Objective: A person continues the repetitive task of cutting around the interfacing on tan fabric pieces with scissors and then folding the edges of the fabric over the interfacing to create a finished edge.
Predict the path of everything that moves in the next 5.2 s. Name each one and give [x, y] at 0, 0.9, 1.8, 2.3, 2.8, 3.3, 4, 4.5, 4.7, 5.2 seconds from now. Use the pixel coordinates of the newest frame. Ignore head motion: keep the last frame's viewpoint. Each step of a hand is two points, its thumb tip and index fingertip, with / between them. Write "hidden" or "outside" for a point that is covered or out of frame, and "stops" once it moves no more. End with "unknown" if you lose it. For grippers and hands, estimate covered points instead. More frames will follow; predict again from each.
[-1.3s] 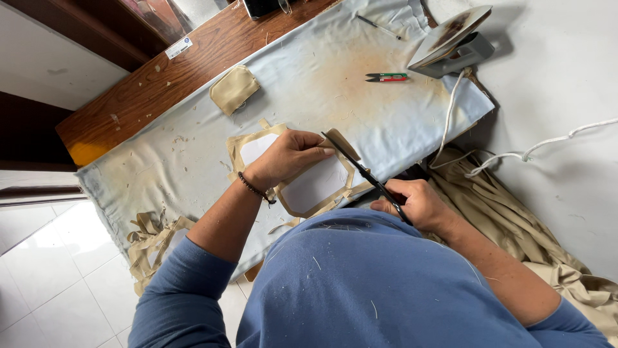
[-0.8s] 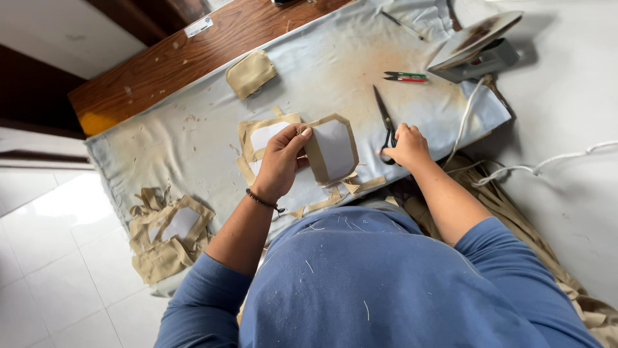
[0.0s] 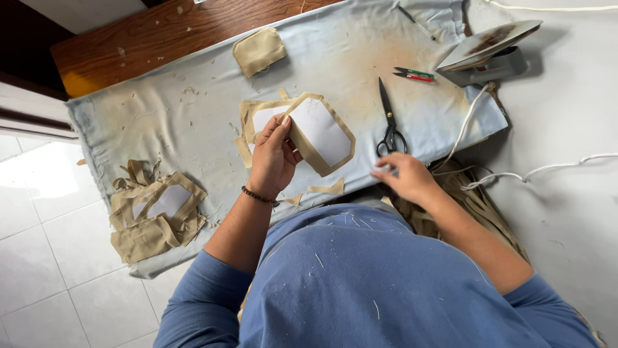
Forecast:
tan fabric piece with white interfacing: [320, 133] [318, 140] [316, 138] [313, 134] [317, 141] [335, 147] [334, 131] [335, 119] [333, 121] [345, 115]
left hand: [286, 127]/[294, 123] [325, 129]/[316, 132] [319, 127]/[316, 107] [327, 130]/[323, 114] [312, 125]/[311, 116] [320, 139]/[320, 152] [323, 127]/[325, 110] [325, 143]/[315, 136] [326, 136]/[314, 133] [326, 136]/[308, 108]
right hand: [375, 179]/[378, 174] [316, 146]/[329, 129] [332, 118]/[335, 103] [327, 133]/[349, 113] [327, 134]/[315, 126] [336, 127]/[335, 127] [344, 122]/[351, 108] [348, 112]/[361, 100] [340, 120]/[355, 102] [371, 102]/[370, 92]

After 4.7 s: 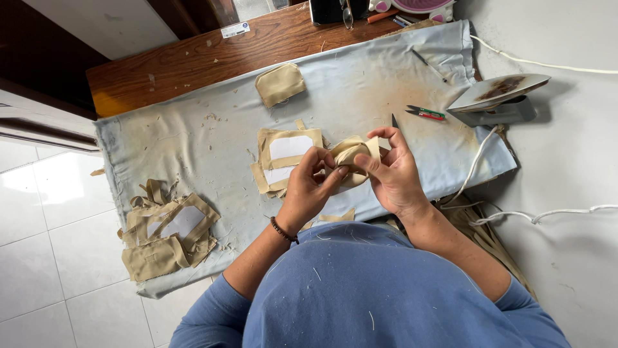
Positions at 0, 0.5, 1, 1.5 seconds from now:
tan fabric piece with white interfacing: [352, 161] [364, 157] [361, 179] [357, 177]
left hand: [346, 175]/[334, 171] [348, 178]/[333, 152] [349, 190]/[341, 186] [352, 192]/[338, 148]
right hand: [360, 161]/[374, 144] [390, 147]/[390, 137] [384, 158]/[364, 160] [365, 160]/[372, 169]

